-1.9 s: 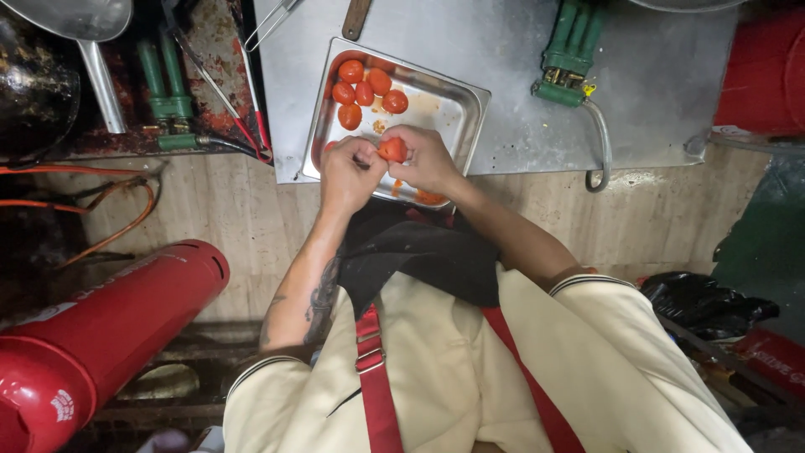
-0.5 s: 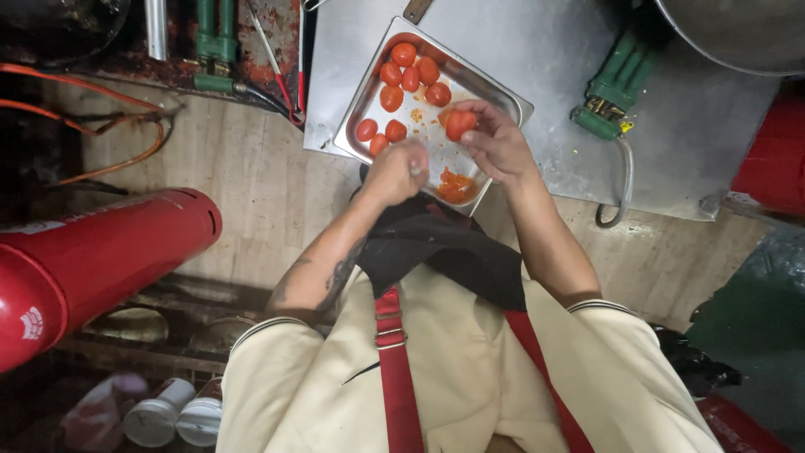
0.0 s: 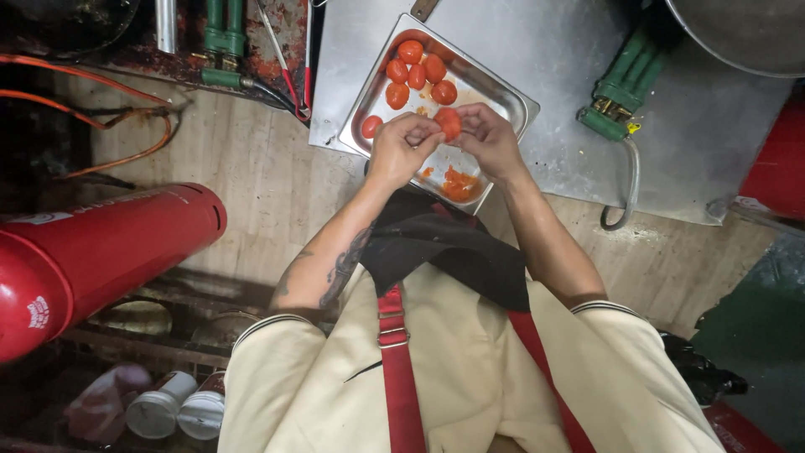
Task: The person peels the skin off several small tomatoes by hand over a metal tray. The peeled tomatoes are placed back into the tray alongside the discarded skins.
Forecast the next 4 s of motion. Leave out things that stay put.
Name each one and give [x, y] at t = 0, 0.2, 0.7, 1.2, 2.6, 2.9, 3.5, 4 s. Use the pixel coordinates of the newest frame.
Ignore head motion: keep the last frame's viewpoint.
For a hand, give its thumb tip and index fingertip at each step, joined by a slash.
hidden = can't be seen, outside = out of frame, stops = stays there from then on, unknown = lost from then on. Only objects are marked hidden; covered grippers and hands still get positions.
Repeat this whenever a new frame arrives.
small red tomato: [447, 123] [448, 127] [452, 134] [443, 123] [478, 119] [496, 121] [484, 120] [460, 112]
left hand: [447, 139]/[442, 129] [442, 144]/[441, 135] [428, 136]/[421, 131] [444, 137]/[439, 119] [467, 128]/[467, 125] [405, 153]/[413, 151] [436, 155]/[427, 158] [459, 126]/[463, 98]
right hand: [451, 137]/[454, 110] [439, 147]/[446, 105] [455, 133]/[447, 115] [438, 124]/[437, 104] [464, 126]/[475, 115] [493, 120]/[498, 104] [501, 114]/[486, 111] [475, 101]/[454, 109]

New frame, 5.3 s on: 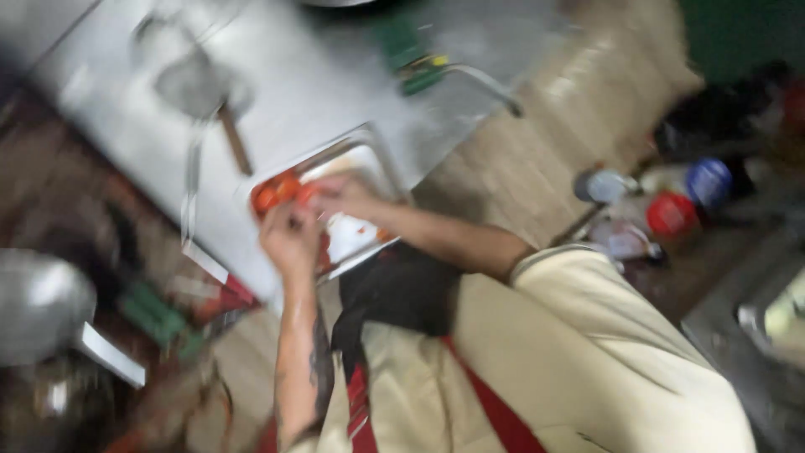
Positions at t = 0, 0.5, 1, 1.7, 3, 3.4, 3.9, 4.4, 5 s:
small red tomato: [308, 195] [318, 199] [314, 202] [315, 196] [322, 194] [319, 202] [330, 196] [300, 208] [300, 208]
left hand: [306, 209]/[303, 211] [308, 209]/[310, 210] [307, 215]/[308, 215] [318, 207]/[312, 209] [316, 211]/[298, 195] [307, 205]/[297, 196] [258, 246]/[260, 238] [287, 278]/[283, 276] [321, 246]/[300, 229]
right hand: [307, 201]/[305, 188] [311, 199]/[309, 186] [309, 205]/[304, 188] [320, 197]/[310, 184] [326, 182]/[311, 183] [322, 204]/[311, 199] [324, 198]/[324, 194] [327, 248]/[305, 238] [314, 237]/[307, 235]

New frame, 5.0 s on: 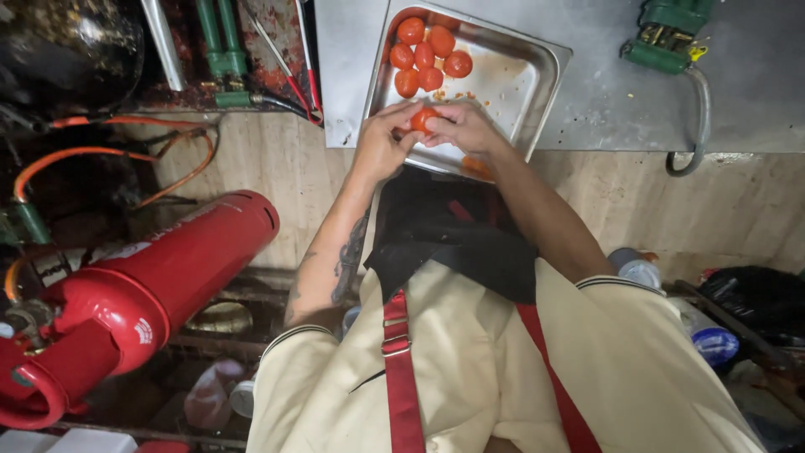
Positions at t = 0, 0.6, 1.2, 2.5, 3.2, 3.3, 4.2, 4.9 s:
small red tomato: [424, 121] [397, 108] [387, 115] [431, 142] [409, 156] [412, 155] [402, 139] [374, 177]
left hand: [426, 137]/[425, 105] [410, 115]/[399, 88] [395, 120]/[387, 97] [443, 137]/[418, 133] [421, 152]/[399, 151] [422, 147]/[402, 143] [419, 147]/[400, 124] [378, 181]/[369, 165]
right hand: [424, 120]/[417, 110] [437, 114]/[443, 99] [460, 142]/[461, 123] unknown

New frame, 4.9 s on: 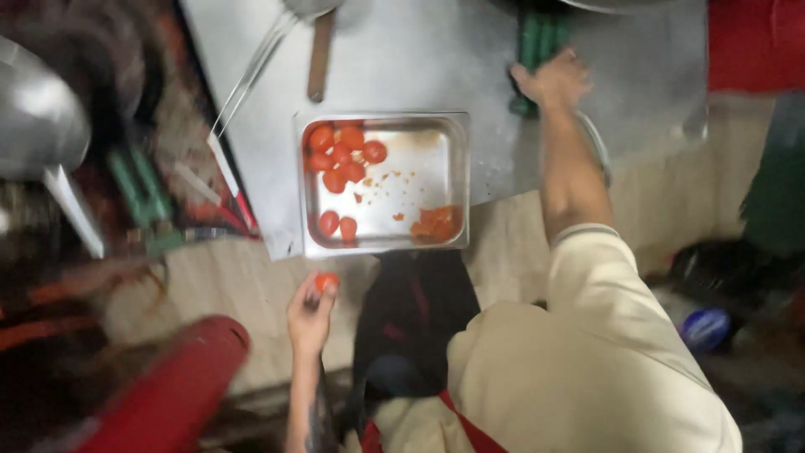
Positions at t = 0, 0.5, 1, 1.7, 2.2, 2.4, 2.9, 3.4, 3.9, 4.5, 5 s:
small red tomato: [326, 283] [323, 273] [319, 261] [324, 252] [377, 235] [371, 225] [396, 220] [391, 218] [384, 220] [384, 216] [383, 207]
right hand: [514, 67]/[575, 51] [503, 70]/[545, 47] [490, 87]/[509, 72] [463, 128]/[535, 91] [387, 248]/[378, 223] [378, 234]/[376, 215] [392, 228]/[383, 207] [383, 224]/[374, 204] [389, 225]/[380, 204] [383, 233]/[390, 214] [382, 216]/[389, 203]

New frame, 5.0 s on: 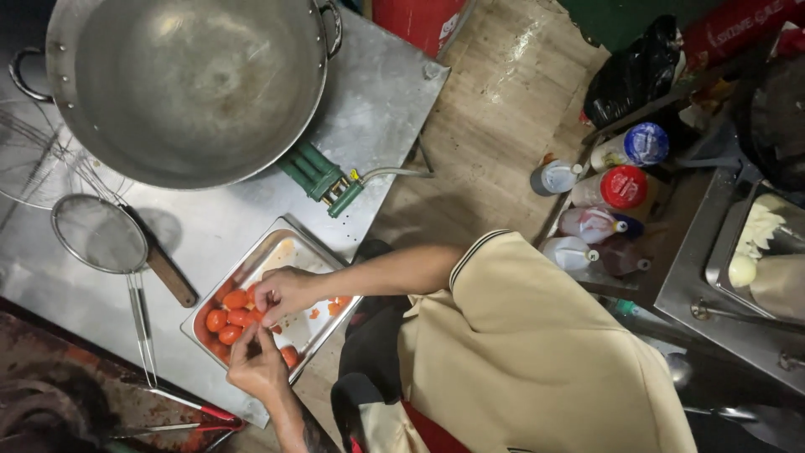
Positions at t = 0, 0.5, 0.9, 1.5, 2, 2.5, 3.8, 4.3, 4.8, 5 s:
small red tomato: [262, 318] [268, 320] [265, 319] [267, 329] [258, 320] [260, 313] [269, 365] [283, 372] [279, 330] [275, 306]
left hand: [259, 326]/[252, 324] [256, 335]/[251, 332] [270, 329]/[254, 326] [266, 331]/[252, 330] [263, 323]/[243, 321] [268, 318]/[260, 318] [280, 358]/[257, 364] [295, 364]/[268, 373] [290, 330]/[264, 326] [282, 308]/[260, 299]
right hand: [266, 325]/[265, 312] [275, 321]/[271, 307] [271, 328]/[268, 308] [273, 334]/[255, 319] [279, 330]/[242, 314] [269, 320]/[243, 313] [328, 310]/[338, 292] [288, 347]/[281, 336] [304, 297]/[313, 302] [268, 292]/[276, 299]

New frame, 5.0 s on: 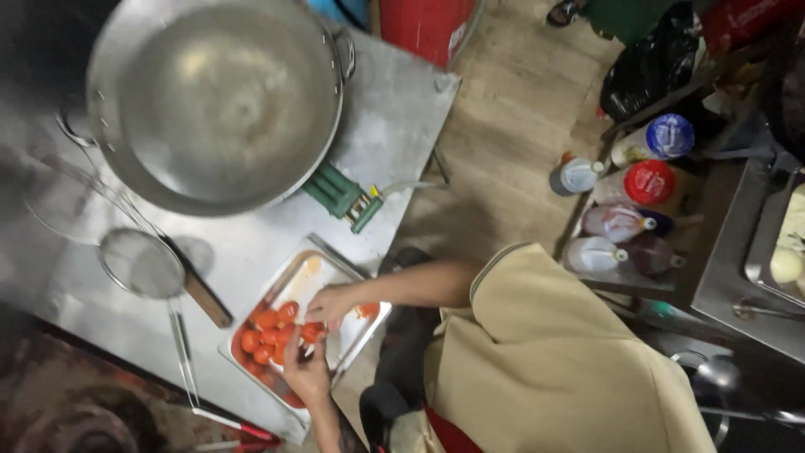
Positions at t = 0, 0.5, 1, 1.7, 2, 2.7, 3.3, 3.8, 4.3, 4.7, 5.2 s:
small red tomato: [312, 332] [317, 326] [315, 324] [317, 321] [298, 333] [285, 351] [286, 342] [295, 345] [299, 331] [322, 332] [318, 349]
left hand: [318, 334]/[297, 326] [323, 328]/[302, 322] [329, 318]/[306, 316] [327, 320]/[308, 311] [308, 324]/[289, 327] [275, 362]/[262, 354] [283, 353]/[280, 349] [286, 365]/[279, 355] [293, 342]/[292, 341] [305, 351]/[310, 350] [322, 363]/[317, 360]
right hand: [305, 320]/[312, 325] [308, 325]/[309, 315] [323, 316]/[325, 320] [327, 312]/[324, 310] [318, 310]/[311, 310] [307, 343]/[278, 327] [299, 352]/[270, 343] [309, 349]/[283, 346] [308, 341]/[288, 335] [330, 341]/[309, 334] [363, 333]/[322, 343]

